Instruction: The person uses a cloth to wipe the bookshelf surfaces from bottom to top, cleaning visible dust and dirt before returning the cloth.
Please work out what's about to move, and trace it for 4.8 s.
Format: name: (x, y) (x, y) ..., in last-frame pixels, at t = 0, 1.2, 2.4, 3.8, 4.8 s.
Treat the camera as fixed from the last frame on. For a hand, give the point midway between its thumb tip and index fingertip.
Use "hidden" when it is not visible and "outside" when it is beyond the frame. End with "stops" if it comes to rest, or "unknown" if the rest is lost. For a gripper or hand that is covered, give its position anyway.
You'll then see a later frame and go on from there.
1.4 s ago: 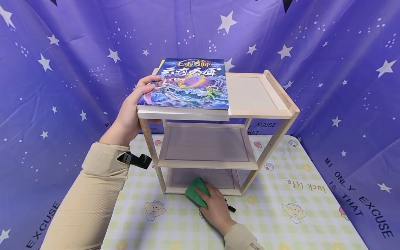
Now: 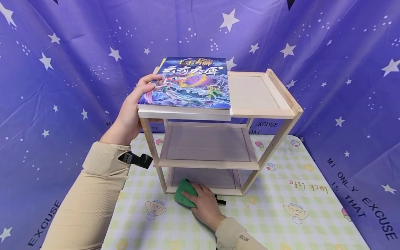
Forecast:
green cleaning cloth: (186, 194) (177, 195) (183, 197) (195, 193) (202, 192)
right hand: (191, 200) (181, 203) (188, 203) (201, 200) (208, 198)

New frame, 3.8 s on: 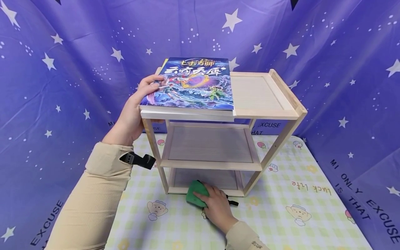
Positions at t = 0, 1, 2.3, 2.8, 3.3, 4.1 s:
green cleaning cloth: (197, 194) (204, 192) (217, 190) (220, 189) (222, 188) (228, 189)
right hand: (203, 201) (209, 199) (226, 195) (228, 194) (230, 194) (235, 193)

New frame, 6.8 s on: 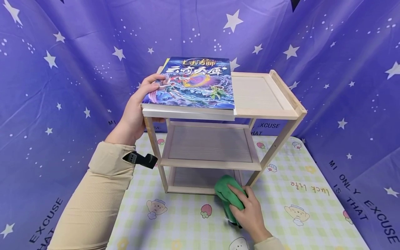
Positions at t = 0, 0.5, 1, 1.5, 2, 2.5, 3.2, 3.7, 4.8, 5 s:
green cleaning cloth: (229, 193) (227, 192) (226, 190) (225, 188) (224, 182) (224, 176) (232, 163) (240, 155) (218, 151) (212, 153)
right hand: (236, 195) (235, 194) (235, 193) (234, 192) (232, 186) (232, 178) (241, 165) (250, 155) (226, 154) (219, 158)

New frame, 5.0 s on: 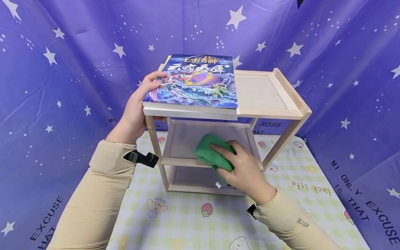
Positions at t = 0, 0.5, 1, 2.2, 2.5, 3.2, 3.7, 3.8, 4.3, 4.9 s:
green cleaning cloth: (213, 152) (202, 157) (199, 158) (184, 155) (181, 154) (179, 151) (178, 147) (178, 146) (177, 142) (177, 137)
right hand: (221, 157) (209, 163) (202, 164) (187, 161) (185, 159) (183, 155) (182, 150) (183, 149) (181, 145) (181, 140)

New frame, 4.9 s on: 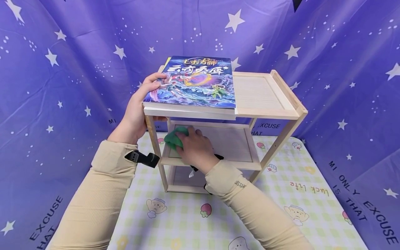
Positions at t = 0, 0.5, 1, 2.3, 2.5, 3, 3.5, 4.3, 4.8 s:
green cleaning cloth: (177, 138) (179, 135) (188, 132) (212, 130) (215, 130) (221, 129) (225, 128) (225, 129) (219, 131)
right hand: (180, 140) (184, 137) (194, 135) (217, 131) (220, 130) (227, 130) (231, 129) (230, 131) (225, 135)

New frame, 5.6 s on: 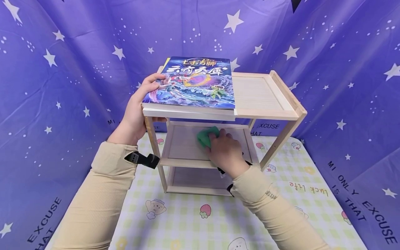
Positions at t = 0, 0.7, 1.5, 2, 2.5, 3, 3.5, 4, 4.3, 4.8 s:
green cleaning cloth: (208, 137) (202, 140) (195, 146) (193, 148) (192, 149) (198, 146) (205, 145) (213, 145) (218, 145) (225, 144)
right hand: (215, 143) (208, 147) (202, 150) (198, 153) (199, 153) (204, 150) (211, 150) (219, 150) (225, 150) (233, 149)

